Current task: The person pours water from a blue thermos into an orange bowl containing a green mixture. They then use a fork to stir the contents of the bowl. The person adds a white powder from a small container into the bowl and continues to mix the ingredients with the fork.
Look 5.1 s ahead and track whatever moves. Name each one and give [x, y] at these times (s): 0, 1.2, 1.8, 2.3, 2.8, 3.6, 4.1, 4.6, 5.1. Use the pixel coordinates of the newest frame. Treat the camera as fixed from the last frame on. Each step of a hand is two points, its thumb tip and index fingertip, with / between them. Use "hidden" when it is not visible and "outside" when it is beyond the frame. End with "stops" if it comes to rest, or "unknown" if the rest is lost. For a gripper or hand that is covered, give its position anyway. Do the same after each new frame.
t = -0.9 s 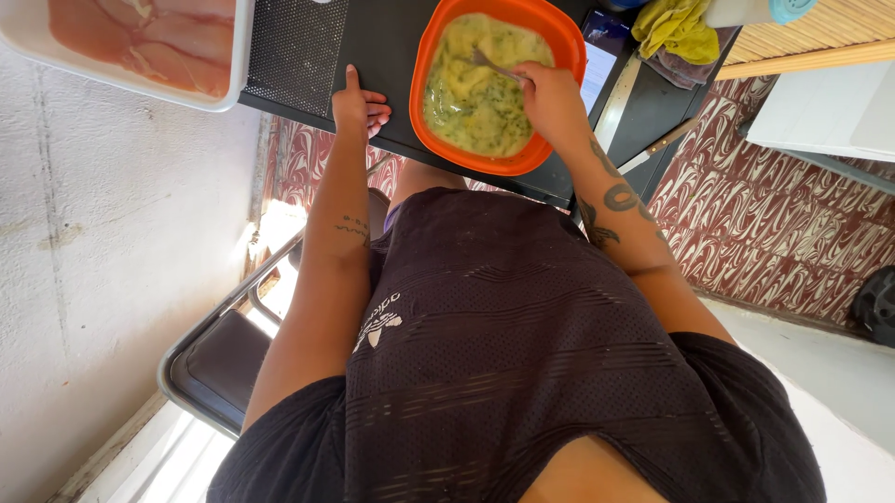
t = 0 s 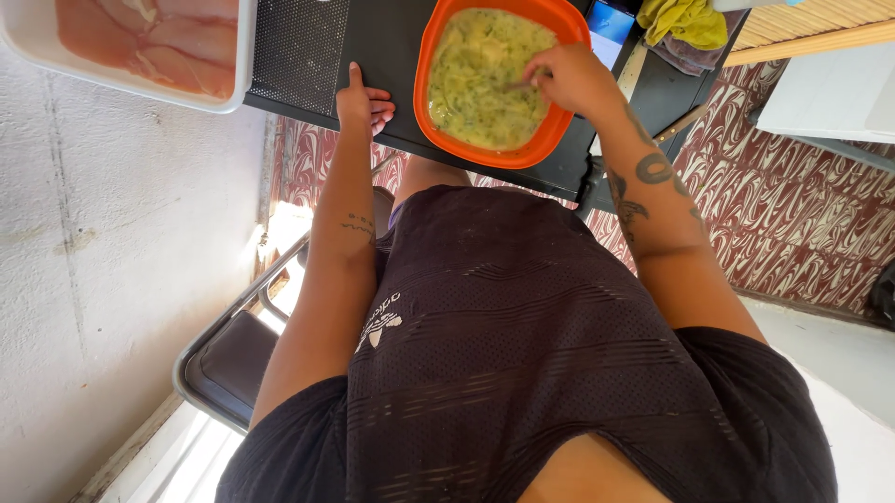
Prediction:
metal fork: [529, 84] [550, 74] [528, 64] [496, 62] [550, 26] [523, 105] [502, 107] [507, 75] [507, 85]
right hand: [532, 76]/[523, 79] [560, 59]/[550, 64] [531, 53]/[524, 60] [521, 54]/[507, 60] [563, 17]/[552, 25] [532, 99]/[528, 97] [526, 105]/[512, 103] [530, 94]/[514, 81] [538, 82]/[517, 76]

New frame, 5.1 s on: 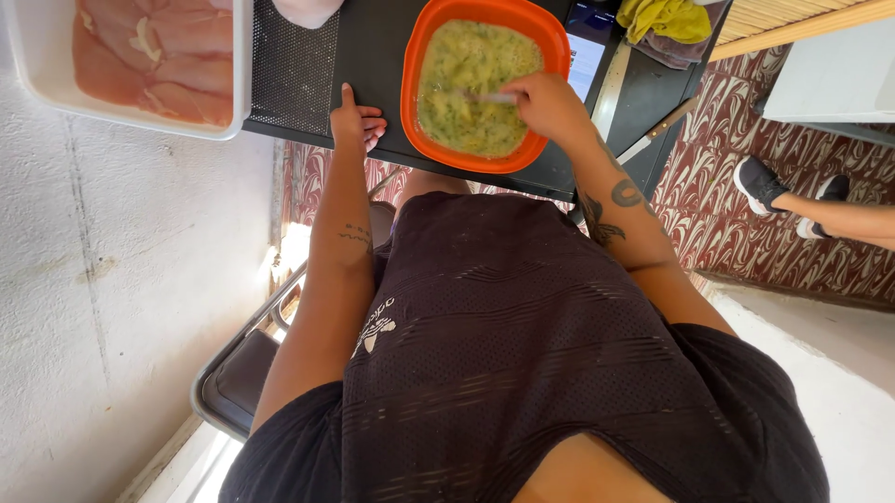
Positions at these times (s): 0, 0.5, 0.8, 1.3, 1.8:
metal fork: [492, 98] [490, 92] [499, 113] [506, 87] [541, 102]
right hand: [523, 93]/[502, 88] [525, 108]/[495, 107] [517, 104]/[496, 105] [552, 110]/[534, 95] [589, 144]/[570, 123]

